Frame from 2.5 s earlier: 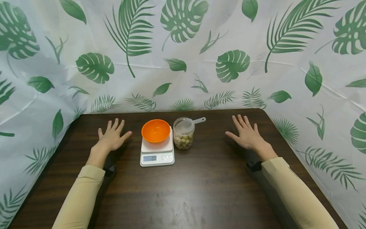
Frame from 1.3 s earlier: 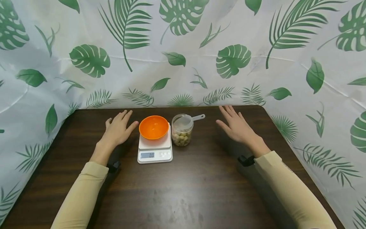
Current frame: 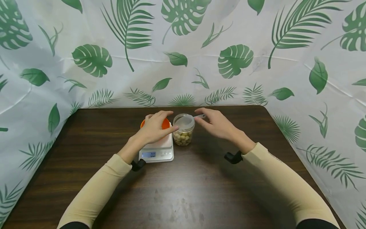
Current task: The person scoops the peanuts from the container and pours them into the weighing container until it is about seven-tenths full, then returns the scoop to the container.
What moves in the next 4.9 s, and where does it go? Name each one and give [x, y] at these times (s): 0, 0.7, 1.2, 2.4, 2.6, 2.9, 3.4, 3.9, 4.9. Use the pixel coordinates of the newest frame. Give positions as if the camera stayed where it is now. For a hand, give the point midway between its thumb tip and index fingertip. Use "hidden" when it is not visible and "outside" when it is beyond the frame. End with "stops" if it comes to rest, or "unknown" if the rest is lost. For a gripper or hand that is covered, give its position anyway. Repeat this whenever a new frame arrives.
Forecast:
translucent plastic scoop: [188, 121] [188, 121] [188, 120] [193, 113] [193, 112] [194, 114] [190, 119] [189, 120] [187, 120]
left hand: [182, 119] [190, 123] stops
right hand: [201, 115] [199, 120] [197, 119] [203, 110] [202, 110] [200, 112] [196, 116] stops

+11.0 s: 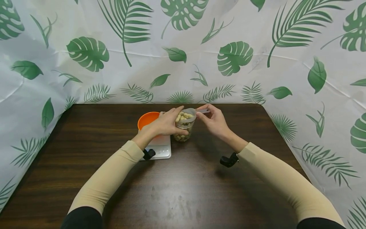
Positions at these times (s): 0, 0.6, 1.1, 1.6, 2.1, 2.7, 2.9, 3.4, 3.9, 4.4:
translucent plastic scoop: [190, 115] [192, 114] [194, 113] [196, 113] [197, 112] [191, 111] [188, 110] [182, 110] [175, 112] [173, 112]
scoopful of peanuts: [184, 116] [185, 116] [186, 114] [188, 113] [188, 112] [182, 111] [179, 111] [173, 111] [167, 114] [165, 114]
left hand: [192, 119] [192, 119] [192, 118] [191, 118] [185, 118] [174, 120] [169, 120] [161, 123] stops
right hand: [203, 112] [205, 112] [208, 111] [210, 111] [213, 110] [207, 109] [204, 108] [197, 107] [189, 109] [185, 108]

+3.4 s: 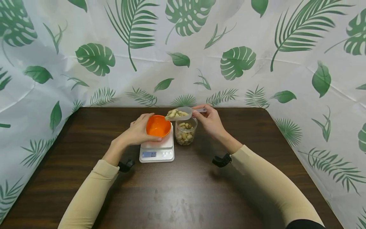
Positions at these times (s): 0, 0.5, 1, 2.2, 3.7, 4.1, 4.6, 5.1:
translucent plastic scoop: [185, 113] [178, 115] [176, 115] [188, 110] [191, 117] [190, 120] stops
scoopful of peanuts: [177, 114] [171, 117] [168, 117] [158, 131] hidden hidden hidden hidden
left hand: [164, 125] [163, 126] [162, 127] [166, 125] [191, 123] stops
right hand: [200, 110] [192, 112] [188, 111] [200, 107] [196, 114] [194, 116] [188, 121] [191, 121]

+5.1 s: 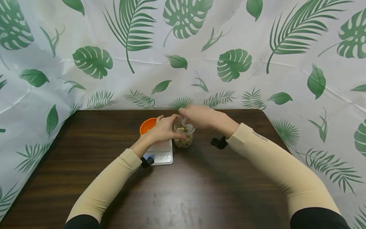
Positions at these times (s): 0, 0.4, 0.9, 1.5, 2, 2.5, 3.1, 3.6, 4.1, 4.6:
translucent plastic scoop: [186, 124] [187, 124] [187, 128] [186, 126] [186, 124] [184, 124] [184, 123] [186, 118] [189, 117] [188, 121]
right hand: [189, 123] [191, 122] [190, 125] [192, 122] [192, 121] [191, 122] [190, 120] [196, 116] [201, 113] [200, 119]

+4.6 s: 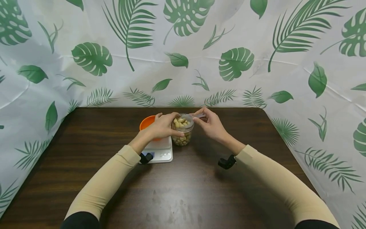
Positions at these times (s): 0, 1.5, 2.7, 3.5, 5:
translucent plastic scoop: [188, 120] [195, 117] [195, 114] [184, 113] [176, 113]
scoopful of peanuts: [181, 122] [185, 117] [184, 114] [173, 113] [155, 129]
left hand: [188, 124] [190, 126] [182, 122] [163, 125] [160, 127]
right hand: [200, 117] [209, 115] [211, 113] [200, 111] [190, 110]

